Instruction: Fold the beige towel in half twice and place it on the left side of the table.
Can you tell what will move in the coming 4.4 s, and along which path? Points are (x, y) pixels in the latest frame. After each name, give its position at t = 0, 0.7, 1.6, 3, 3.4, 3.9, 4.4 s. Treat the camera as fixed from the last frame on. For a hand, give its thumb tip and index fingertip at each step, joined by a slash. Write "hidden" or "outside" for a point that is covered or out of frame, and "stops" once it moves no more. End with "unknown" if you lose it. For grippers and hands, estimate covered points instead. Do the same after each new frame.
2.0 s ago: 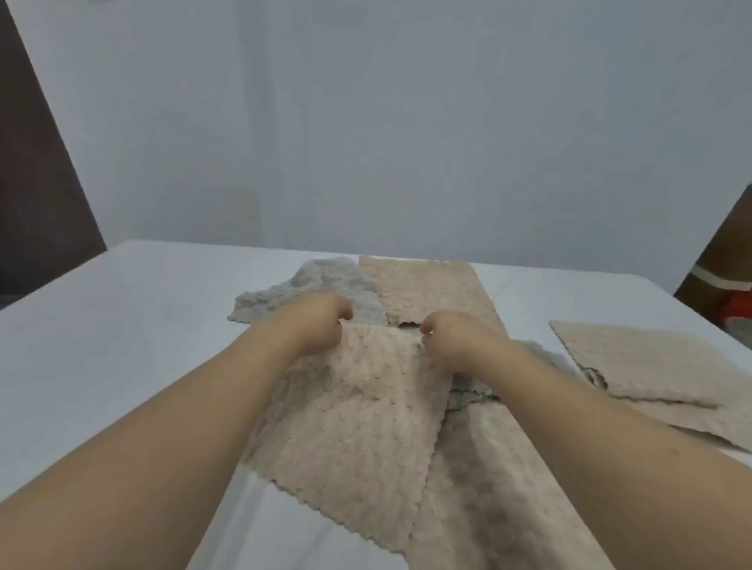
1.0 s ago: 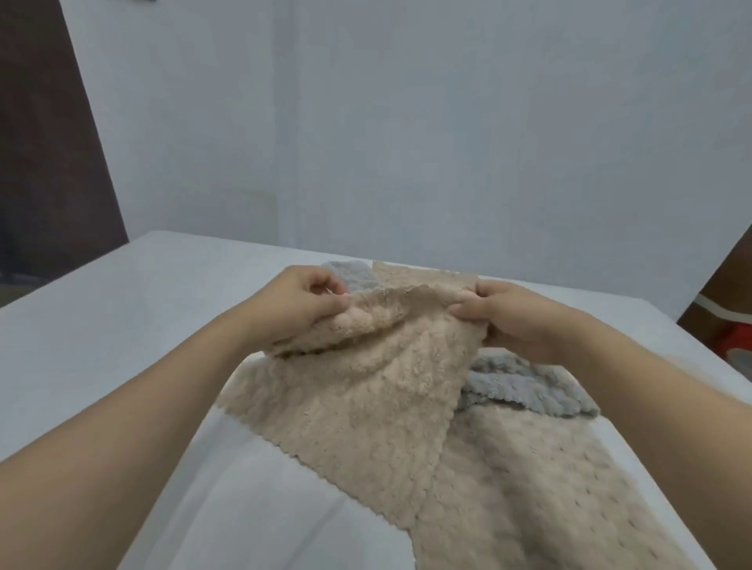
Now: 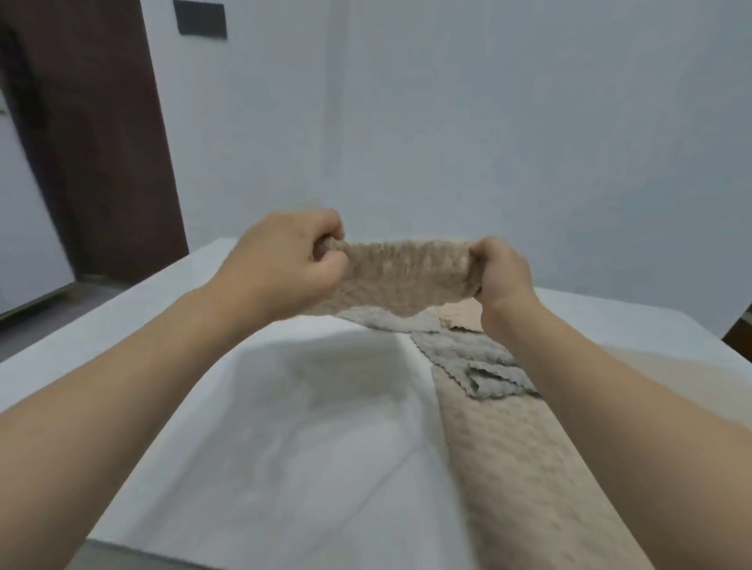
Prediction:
beige textured towel: (397, 276) (345, 402) (342, 404) (337, 400) (372, 412) (341, 398) (337, 389)
left hand: (333, 249)/(331, 258) (304, 357)/(302, 367) (300, 358)/(293, 364) (292, 353)/(285, 363) (353, 378)/(343, 357) (299, 385)/(287, 365) (303, 357)/(336, 339)
right hand: (468, 257)/(479, 259) (401, 344)/(406, 352) (397, 339)/(401, 354) (381, 334)/(392, 322) (374, 363)/(377, 342) (381, 360)/(390, 339) (381, 356)/(392, 331)

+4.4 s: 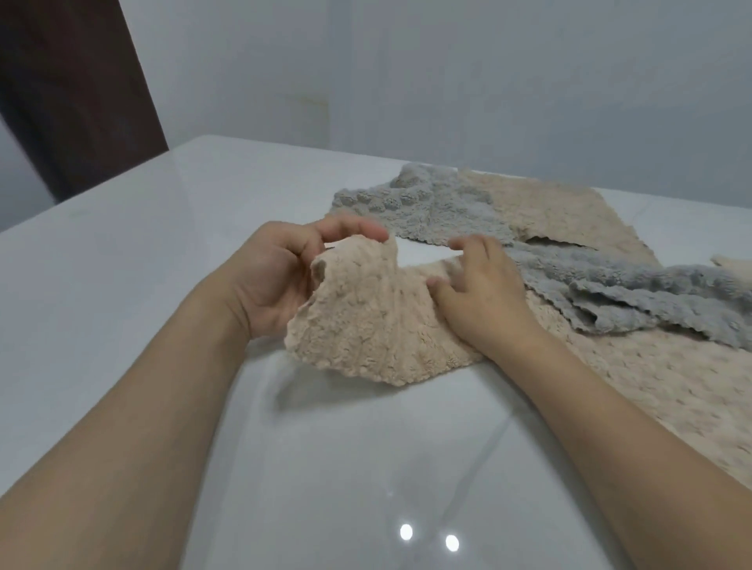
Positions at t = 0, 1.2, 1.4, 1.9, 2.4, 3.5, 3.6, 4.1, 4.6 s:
beige textured towel: (382, 320) (412, 326) (420, 335) (424, 333) (427, 337) (453, 285) (458, 287) (442, 287) (446, 293)
left hand: (331, 271)/(384, 240) (387, 291)/(357, 292) (409, 292)/(382, 297) (400, 264)/(389, 280) (377, 271)/(368, 297) (428, 297)/(405, 284) (487, 341)/(441, 307) (406, 320)/(409, 296) (427, 298)/(405, 302)
right hand: (440, 274)/(453, 238) (432, 289)/(437, 273) (456, 255)/(439, 282) (432, 302)/(448, 304) (450, 276)/(468, 297) (469, 232)/(483, 255) (468, 235)/(481, 260) (466, 246)/(476, 263) (477, 235)/(488, 253)

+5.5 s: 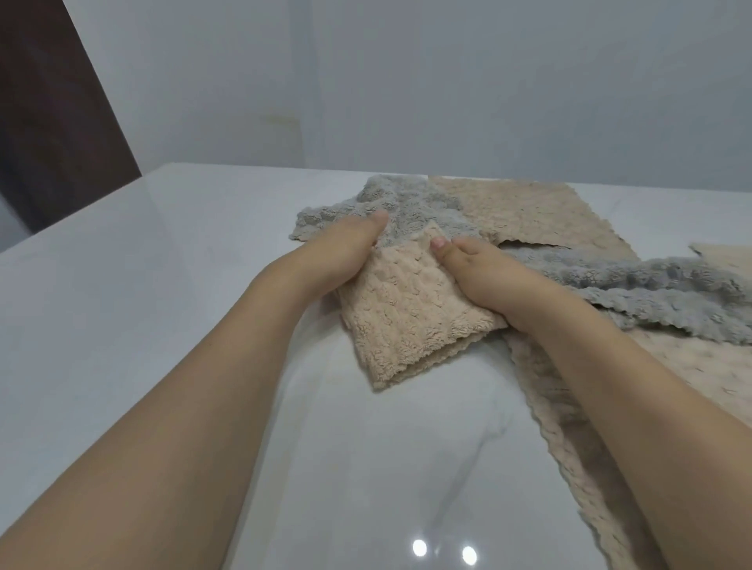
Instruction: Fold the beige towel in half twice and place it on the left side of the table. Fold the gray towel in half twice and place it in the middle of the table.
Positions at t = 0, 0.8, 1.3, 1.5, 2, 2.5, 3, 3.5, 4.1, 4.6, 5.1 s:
beige textured towel: (411, 308) (399, 282) (393, 290) (398, 288) (344, 245) (118, 241) (36, 258) (44, 268) (50, 259) stops
left hand: (387, 213)/(377, 238) (371, 219)/(373, 262) (365, 222)/(371, 245) (365, 229)/(362, 259) (299, 203)/(295, 231) (90, 214)/(85, 240) (15, 225)/(10, 244) (9, 232)/(5, 266) (247, 190)/(246, 190) (341, 242)/(340, 237) (328, 233)/(332, 237)
right hand: (431, 234)/(433, 263) (442, 231)/(428, 244) (441, 250)/(461, 228) (453, 241)/(454, 225) (396, 202)/(390, 207) (178, 197)/(185, 204) (103, 239)/(108, 227) (107, 234)/(120, 238) (317, 194)/(323, 188) (395, 256)/(411, 242) (419, 246)/(421, 247)

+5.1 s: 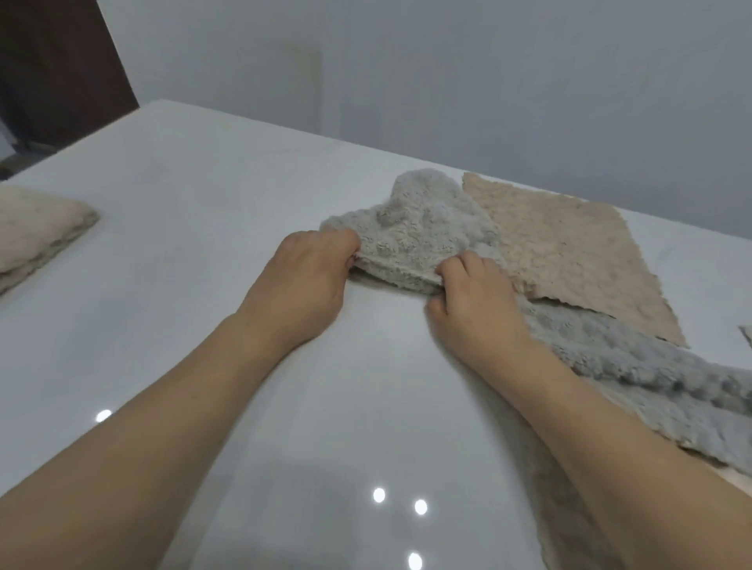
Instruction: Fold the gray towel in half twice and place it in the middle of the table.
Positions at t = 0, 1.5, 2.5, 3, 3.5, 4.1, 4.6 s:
gray textured towel: (414, 233) (359, 313) (358, 328) (351, 330) (357, 336) (357, 319) (351, 328)
left hand: (340, 256)/(343, 262) (242, 210)/(269, 193) (270, 371)/(274, 371) (281, 412)/(277, 416) (305, 460)/(300, 434) (284, 393)/(314, 381) (341, 434)/(308, 391)
right hand: (445, 291)/(444, 283) (557, 245)/(528, 256) (464, 327)/(470, 339) (467, 336)/(477, 312) (460, 334)/(474, 354) (487, 335)/(463, 309) (462, 309)/(453, 308)

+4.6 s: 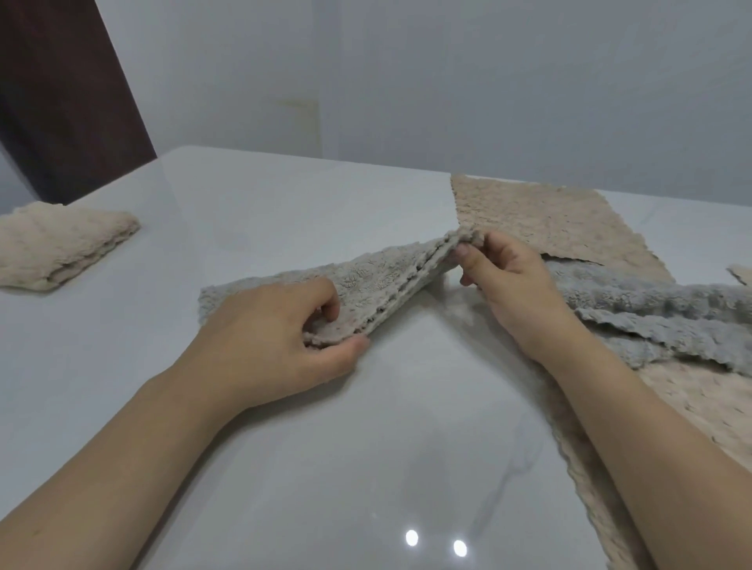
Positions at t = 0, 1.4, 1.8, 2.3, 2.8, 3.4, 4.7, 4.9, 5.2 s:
gray textured towel: (362, 288) (407, 306) (373, 351) (382, 345) (408, 323) (394, 338) (412, 319) (439, 313) (435, 311)
left hand: (360, 342)/(328, 321) (324, 291)/(314, 284) (303, 302)/(299, 314) (279, 292)/(284, 275) (410, 383)/(369, 307) (371, 451)/(376, 340) (416, 264)/(412, 257) (440, 263)/(417, 267) (431, 256)/(404, 261)
right hand: (456, 249)/(448, 249) (496, 164)/(485, 163) (387, 277)/(398, 254) (415, 276)/(429, 245) (448, 279)/(451, 248) (449, 279)/(449, 248) (501, 300)/(470, 295) (535, 253)/(507, 274) (494, 277)/(487, 272)

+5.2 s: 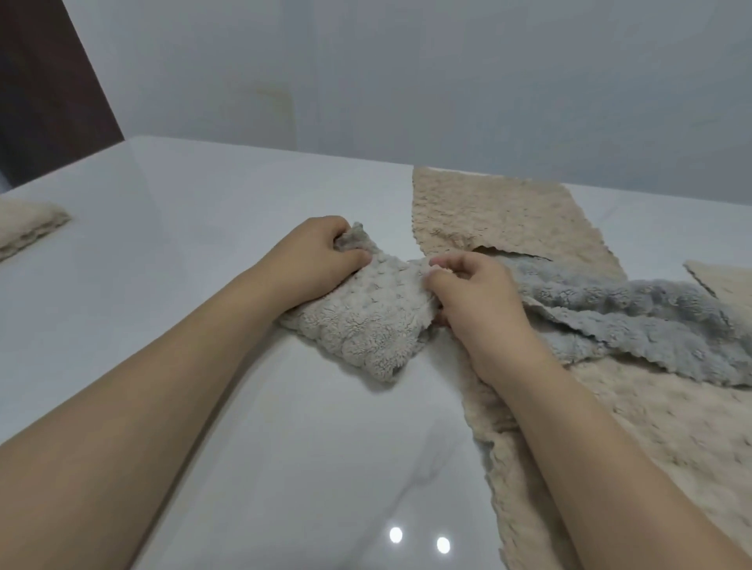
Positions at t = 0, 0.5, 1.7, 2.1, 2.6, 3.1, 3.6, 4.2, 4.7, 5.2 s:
gray textured towel: (370, 308) (364, 307) (344, 336) (343, 338) (347, 332) (354, 338) (341, 292) (345, 323) (343, 339) (342, 341)
left hand: (369, 250)/(342, 255) (358, 255)/(340, 263) (316, 290)/(304, 301) (302, 277)/(277, 307) (299, 278)/(282, 298) (304, 318)/(283, 296) (347, 375)/(338, 347) (340, 385)/(317, 349) (347, 386)/(319, 367) (321, 306)/(308, 329)
right hand: (428, 272)/(424, 267) (439, 285)/(423, 272) (365, 302)/(359, 271) (364, 303)/(356, 271) (367, 301)/(362, 269) (365, 299)/(362, 266) (367, 296)/(364, 266) (373, 293)/(368, 264) (372, 295)/(367, 264) (374, 293)/(414, 295)

